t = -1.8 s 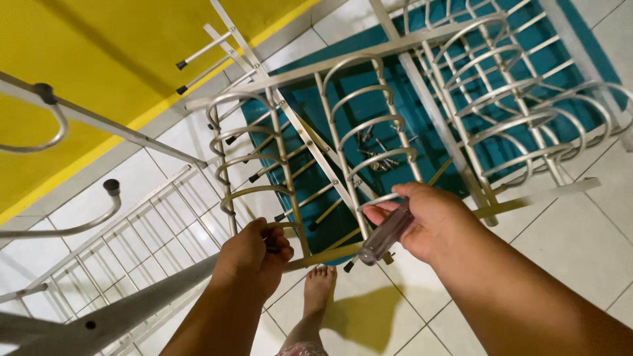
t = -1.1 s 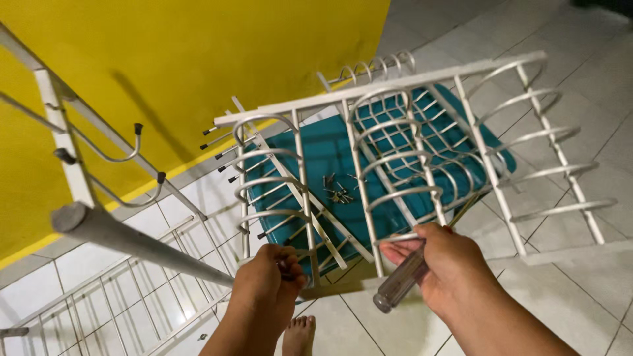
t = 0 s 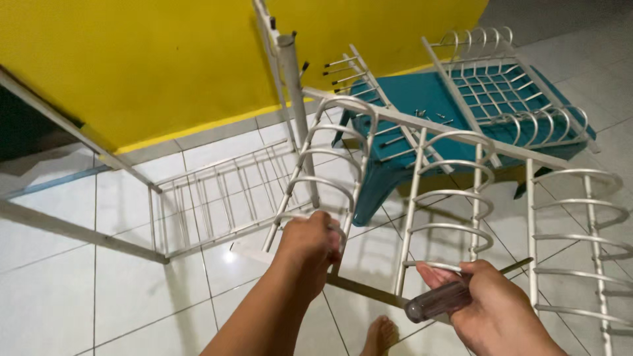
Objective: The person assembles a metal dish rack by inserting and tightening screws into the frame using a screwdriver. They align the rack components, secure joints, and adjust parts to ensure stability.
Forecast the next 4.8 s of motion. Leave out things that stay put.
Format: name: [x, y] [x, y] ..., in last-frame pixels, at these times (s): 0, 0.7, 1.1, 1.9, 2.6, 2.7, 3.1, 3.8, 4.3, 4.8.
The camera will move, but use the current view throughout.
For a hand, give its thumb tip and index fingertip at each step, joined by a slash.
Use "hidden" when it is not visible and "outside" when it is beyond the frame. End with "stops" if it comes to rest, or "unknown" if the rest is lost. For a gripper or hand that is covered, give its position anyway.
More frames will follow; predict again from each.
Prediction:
metal rack shelf with arched wire dividers: [440, 218] [271, 250] [190, 237] [183, 199] [158, 178] [147, 171] [104, 173] [57, 155] [109, 165] [130, 155]
screwdriver with translucent handle: [450, 297] [328, 310] [268, 283] [273, 251] [242, 251] [232, 263] [153, 274] [71, 276] [142, 215] [123, 268]
left hand: [329, 216]/[337, 227] [162, 313]/[178, 320] [63, 325]/[85, 324] [87, 222]/[109, 243] [40, 185]/[52, 194] [28, 183]/[40, 191] [4, 174]/[12, 184] outside outside/[30, 187] outside
right hand: [468, 270]/[459, 271] [332, 276]/[326, 283] [263, 250]/[262, 253] [267, 225]/[257, 234] [246, 207]/[240, 218] [233, 220]/[235, 228] [159, 223]/[158, 235] [89, 221]/[82, 227] [117, 220]/[109, 222] [147, 219]/[139, 225]

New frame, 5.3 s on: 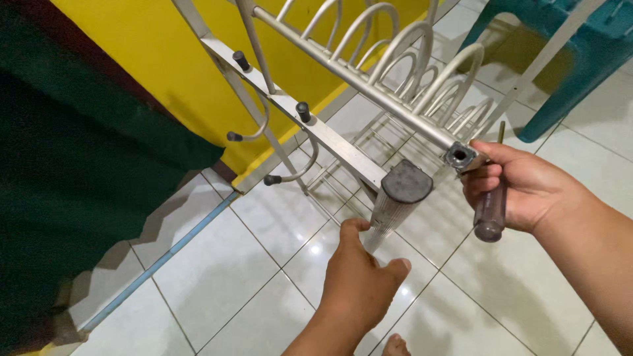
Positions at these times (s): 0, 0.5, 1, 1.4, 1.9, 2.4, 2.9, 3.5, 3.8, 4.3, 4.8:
metal rack shelf with arched wire dividers: [415, 79] [434, 73] [444, 117] [442, 117] [455, 94] [474, 85] [405, 77] [380, 116] [383, 126] stops
screwdriver with translucent handle: [492, 198] [485, 197] [460, 196] [451, 185] [453, 174] [478, 161] [479, 159] [465, 172] [457, 185] [421, 216] [417, 218]
left hand: [401, 265]/[363, 231] [386, 204]/[368, 184] [374, 211]/[362, 182] [373, 201]/[360, 176] [372, 204]/[367, 182] [371, 206]/[366, 188] [376, 218]/[371, 188] [390, 187]/[391, 205] [402, 192]/[402, 207] [401, 194]/[396, 210] [395, 189]/[391, 201]
right hand: [476, 141]/[482, 155] [475, 135]/[471, 144] [463, 139]/[458, 147] [456, 140]/[451, 139] [462, 128]/[458, 131] [490, 111]/[481, 117] [481, 110]/[479, 119] [469, 126]/[464, 138] [454, 134]/[445, 140] [410, 172]/[406, 177] [418, 155]/[411, 166]

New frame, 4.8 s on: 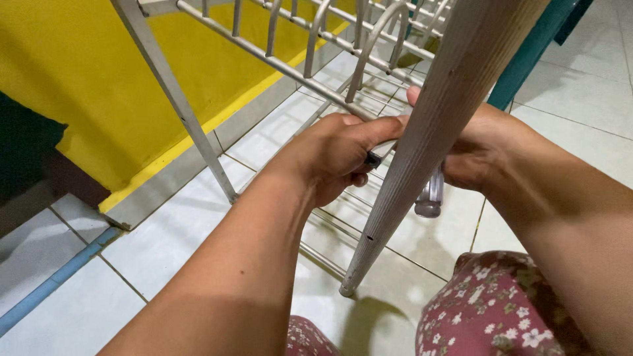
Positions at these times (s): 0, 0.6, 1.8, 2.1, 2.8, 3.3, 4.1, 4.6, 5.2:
metal rack shelf with arched wire dividers: [361, 40] [336, 65] [330, 88] [325, 87] [335, 86] [339, 89] [336, 102] [330, 128] [323, 141]
screwdriver with translucent handle: [432, 188] [428, 184] [433, 157] [435, 155] [438, 153] [441, 153] [433, 165] [430, 185] [424, 199]
small metal screw: hidden hidden [342, 218] [347, 220] [363, 216] [367, 219] [365, 221] [370, 225] [370, 236]
left hand: [404, 122]/[397, 154] [366, 126]/[374, 146] [336, 216]/[336, 210] [336, 227]/[328, 215] [359, 225]/[362, 230] [368, 222]/[363, 233] [371, 224]/[364, 202] [376, 235]/[372, 199] [376, 249]/[386, 199]
right hand: [413, 85]/[405, 107] [412, 90]/[405, 105] [435, 92]/[428, 100] [434, 90]/[428, 97] [440, 84]/[438, 95] [444, 88]/[444, 96] [436, 104]/[441, 115] [427, 127]/[435, 138] [419, 140]/[429, 152]

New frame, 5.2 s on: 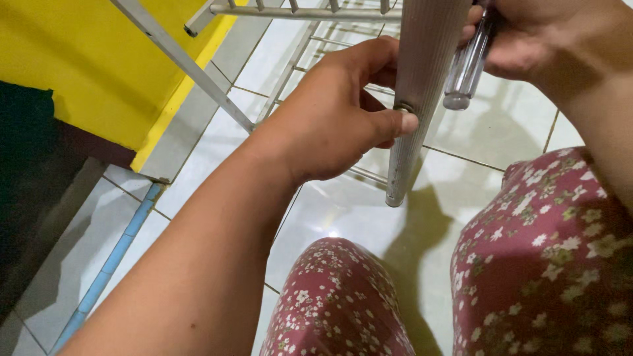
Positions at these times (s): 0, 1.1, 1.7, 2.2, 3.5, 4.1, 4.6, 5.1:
metal rack shelf with arched wire dividers: [331, 10] [348, 10] [350, 3] [360, 7] [401, 26] [393, 27] [389, 5] outside
screwdriver with translucent handle: [470, 59] [474, 67] [475, 73] [470, 100] [471, 133] [467, 148] [455, 77] [451, 43]
small metal screw: [403, 110] [408, 103] hidden hidden [433, 101] [235, 37] [284, 69] [273, 46]
left hand: [411, 123]/[419, 58] [425, 105]/[398, 116] [422, 102]/[408, 121] [420, 110]/[418, 122] [420, 100]/[419, 114] [231, 46]/[237, 48] [278, 70]/[284, 73] [265, 55]/[272, 57]
right hand: outside outside outside outside [440, 72]/[449, 88] [441, 90]/[445, 100] [433, 47]/[444, 66] outside

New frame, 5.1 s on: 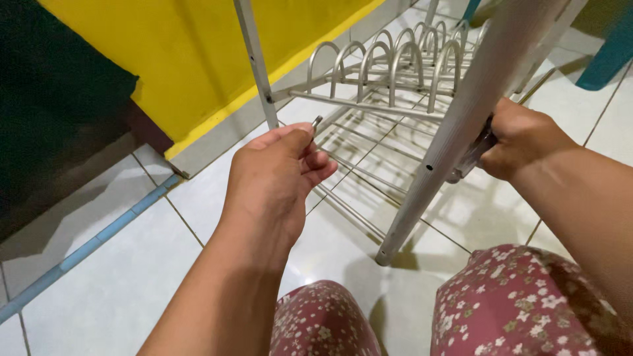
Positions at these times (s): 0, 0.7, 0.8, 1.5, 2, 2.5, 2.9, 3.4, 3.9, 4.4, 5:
metal rack shelf with arched wire dividers: [410, 74] [435, 12] [434, 13] outside outside [412, 3] outside outside outside outside outside
screwdriver with translucent handle: [477, 150] [484, 110] [485, 116] [481, 133] [499, 136] [476, 123] [479, 119] [483, 118] [488, 123] [492, 128] [510, 141]
small metal screw: [316, 122] [256, 73] [257, 71] [233, 45] [242, 42] [261, 35] [264, 36] [267, 35] [269, 36] [262, 44] [250, 58]
left hand: [308, 127]/[313, 129] [250, 77]/[255, 80] [249, 74]/[252, 79] [228, 48]/[233, 52] [236, 45]/[239, 51] [255, 37]/[255, 41] [260, 39]/[258, 42] [266, 37]/[262, 44] [269, 35]/[261, 31] [261, 41]/[261, 37] [249, 60]/[259, 56]
right hand: [474, 88]/[463, 103] [518, 47]/[510, 57] [521, 47]/[510, 54] [533, 50]/[526, 62] [540, 49]/[527, 69] [500, 37]/[490, 55] [503, 33]/[493, 46] [512, 29]/[502, 43] [524, 29]/[509, 51] [532, 34]/[513, 57] [551, 39]/[538, 57]

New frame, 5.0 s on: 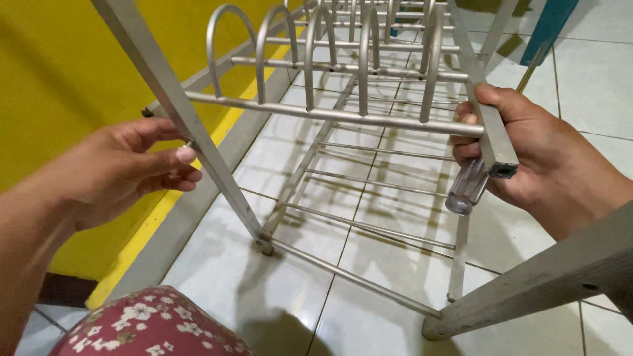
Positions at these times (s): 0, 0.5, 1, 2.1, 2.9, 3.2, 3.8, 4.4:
metal rack shelf with arched wire dividers: [356, 54] [357, 54] [362, 59] [365, 60] [386, 50] [382, 42] [388, 45] [394, 47]
screwdriver with translucent handle: [472, 180] [473, 182] [477, 185] [483, 187] [520, 173] [510, 162] [516, 160] [514, 178]
small metal screw: [190, 145] [173, 130] [176, 121] [168, 112] [157, 102] [172, 87] [177, 88] [174, 81]
left hand: [189, 150]/[200, 139] [170, 133]/[188, 119] [164, 125]/[153, 121] [156, 115]/[173, 103] [153, 102]/[166, 87] [167, 85]/[180, 73] [172, 86]/[184, 73] [171, 79]/[180, 65]
right hand: [481, 85]/[474, 101] [482, 86]/[479, 103] [484, 84]/[481, 101] [494, 90]/[484, 113] [536, 81]/[518, 103] [529, 73]/[516, 100] [545, 68]/[526, 91] [544, 85]/[527, 107]

